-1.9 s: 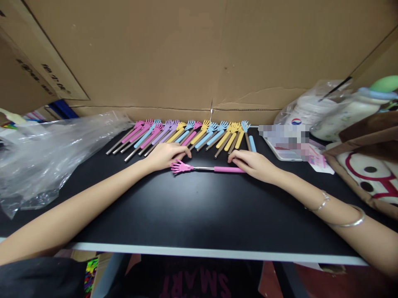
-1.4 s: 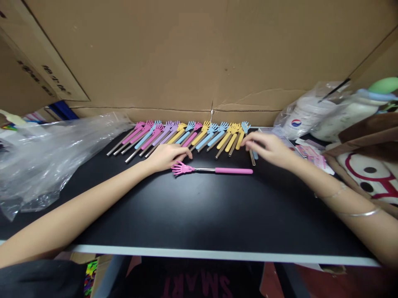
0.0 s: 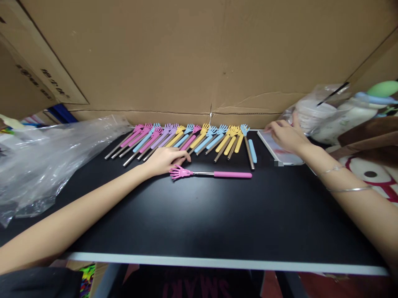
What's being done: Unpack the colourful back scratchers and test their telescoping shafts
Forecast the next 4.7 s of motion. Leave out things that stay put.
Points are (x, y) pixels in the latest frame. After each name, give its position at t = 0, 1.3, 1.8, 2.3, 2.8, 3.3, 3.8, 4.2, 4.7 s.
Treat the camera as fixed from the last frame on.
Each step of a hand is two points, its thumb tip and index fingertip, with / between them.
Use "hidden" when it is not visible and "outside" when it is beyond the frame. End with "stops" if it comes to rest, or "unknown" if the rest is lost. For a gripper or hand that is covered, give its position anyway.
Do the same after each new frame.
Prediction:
right hand: (272, 131)/(266, 131) (257, 140)/(252, 140) (238, 171)/(237, 172) (238, 176)/(236, 171) stops

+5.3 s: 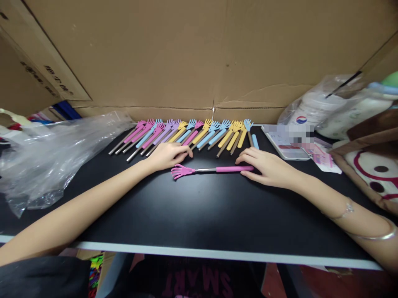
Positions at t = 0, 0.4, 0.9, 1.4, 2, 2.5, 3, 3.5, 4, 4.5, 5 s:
pink telescoping back scratcher: (213, 170) (212, 170) (212, 170) (212, 170) (213, 170) (213, 165) (215, 168) (220, 158) (226, 153) (235, 163) (240, 152)
left hand: (186, 153)/(190, 155) (185, 153)/(190, 155) (185, 153)/(190, 155) (184, 155)/(187, 158) (204, 172)/(201, 167) (201, 165)/(200, 163) (205, 167)/(198, 166) (201, 161)/(197, 157) (181, 156)/(175, 154) (186, 160)/(182, 160) (164, 155)/(166, 151)
right hand: (242, 172)/(238, 166) (242, 175)/(238, 167) (242, 174)/(238, 166) (242, 174)/(238, 166) (242, 172)/(238, 166) (240, 166)/(238, 163) (234, 171)/(233, 167) (247, 162)/(248, 159) (278, 155)/(283, 154) (255, 164)/(251, 162) (288, 156)/(286, 154)

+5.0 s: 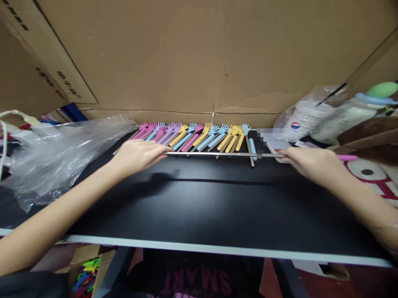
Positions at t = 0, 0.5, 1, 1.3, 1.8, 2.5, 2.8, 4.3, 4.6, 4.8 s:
pink telescoping back scratcher: (238, 155) (232, 152) (229, 155) (231, 161) (229, 166) (229, 156) (228, 163) (229, 157) (230, 150) (227, 154)
left hand: (166, 156)/(168, 152) (134, 151)/(130, 149) (144, 151)/(141, 149) (186, 159)/(180, 160) (208, 166)/(198, 166) (167, 155)/(160, 156) (206, 163)/(196, 164) (180, 156)/(171, 156) (156, 148)/(150, 150) (166, 151)/(160, 151)
right hand: (282, 159)/(281, 157) (305, 157)/(302, 154) (290, 158)/(298, 161) (252, 164)/(261, 166) (228, 167)/(238, 170) (266, 160)/(275, 163) (227, 166)/(236, 168) (253, 159)/(265, 162) (280, 154)/(288, 158) (264, 158)/(271, 160)

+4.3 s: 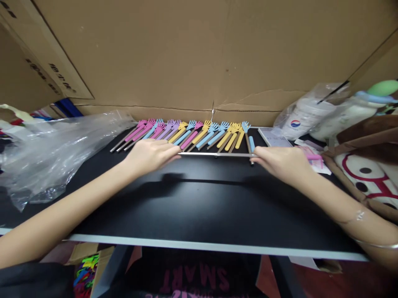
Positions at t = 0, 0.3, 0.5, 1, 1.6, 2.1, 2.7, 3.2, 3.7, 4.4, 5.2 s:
pink telescoping back scratcher: (229, 155) (230, 148) (226, 152) (229, 160) (225, 150) (221, 166) (228, 153) (225, 168) (223, 150) (225, 164) (223, 145)
left hand: (179, 154)/(170, 154) (154, 146)/(149, 147) (165, 149)/(159, 148) (198, 158)/(197, 157) (159, 148)/(155, 149) (197, 165)/(190, 164) (161, 151)/(157, 152) (212, 168)/(204, 168) (156, 148)/(153, 148) (203, 162)/(196, 163) (162, 143)/(158, 143)
right hand: (253, 157)/(265, 161) (280, 152)/(288, 156) (263, 156)/(271, 159) (236, 160)/(245, 163) (263, 155)/(272, 158) (225, 167)/(233, 169) (275, 159)/(280, 163) (225, 170)/(231, 172) (271, 158)/(278, 161) (230, 164)/(236, 166) (265, 150)/(266, 154)

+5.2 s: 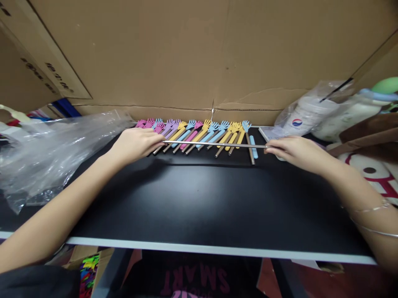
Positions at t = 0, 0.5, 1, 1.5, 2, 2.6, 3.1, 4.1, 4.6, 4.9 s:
pink telescoping back scratcher: (224, 145) (225, 163) (220, 148) (223, 146) (222, 154) (217, 148) (217, 163) (222, 147) (219, 148) (219, 162)
left hand: (161, 142)/(157, 142) (187, 158)/(186, 158) (174, 148)/(169, 145) (168, 147)/(165, 147) (181, 154)/(180, 150) (175, 147)/(172, 146) (188, 164)/(188, 161) (174, 150)/(169, 147) (166, 147)/(163, 147) (183, 163)/(182, 161)
right hand: (267, 150)/(268, 153) (240, 165)/(241, 164) (258, 153)/(261, 151) (264, 150)/(264, 148) (254, 158)/(254, 155) (256, 154)/(255, 153) (246, 166)/(241, 162) (270, 153)/(268, 155) (268, 154)/(268, 157) (248, 167)/(245, 166)

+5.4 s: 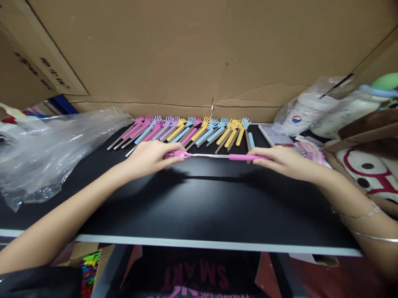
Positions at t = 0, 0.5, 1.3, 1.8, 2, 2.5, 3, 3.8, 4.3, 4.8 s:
pink telescoping back scratcher: (217, 156) (224, 147) (218, 161) (216, 162) (218, 157) (225, 145) (220, 143) (216, 160) (226, 137) (227, 136)
left hand: (184, 158)/(181, 155) (162, 148)/(160, 151) (190, 164)/(188, 162) (190, 164)/(189, 159) (186, 158)/(183, 154) (159, 147)/(158, 150) (168, 146)/(167, 146) (191, 163)/(190, 159) (161, 137)/(159, 134) (169, 141)/(167, 140)
right hand: (252, 162)/(248, 163) (286, 149)/(283, 147) (245, 165)/(240, 163) (243, 166)/(240, 163) (250, 161)/(247, 160) (288, 148)/(281, 154) (267, 147)/(262, 150) (244, 165)/(239, 164) (288, 144)/(278, 145) (282, 143)/(274, 142)

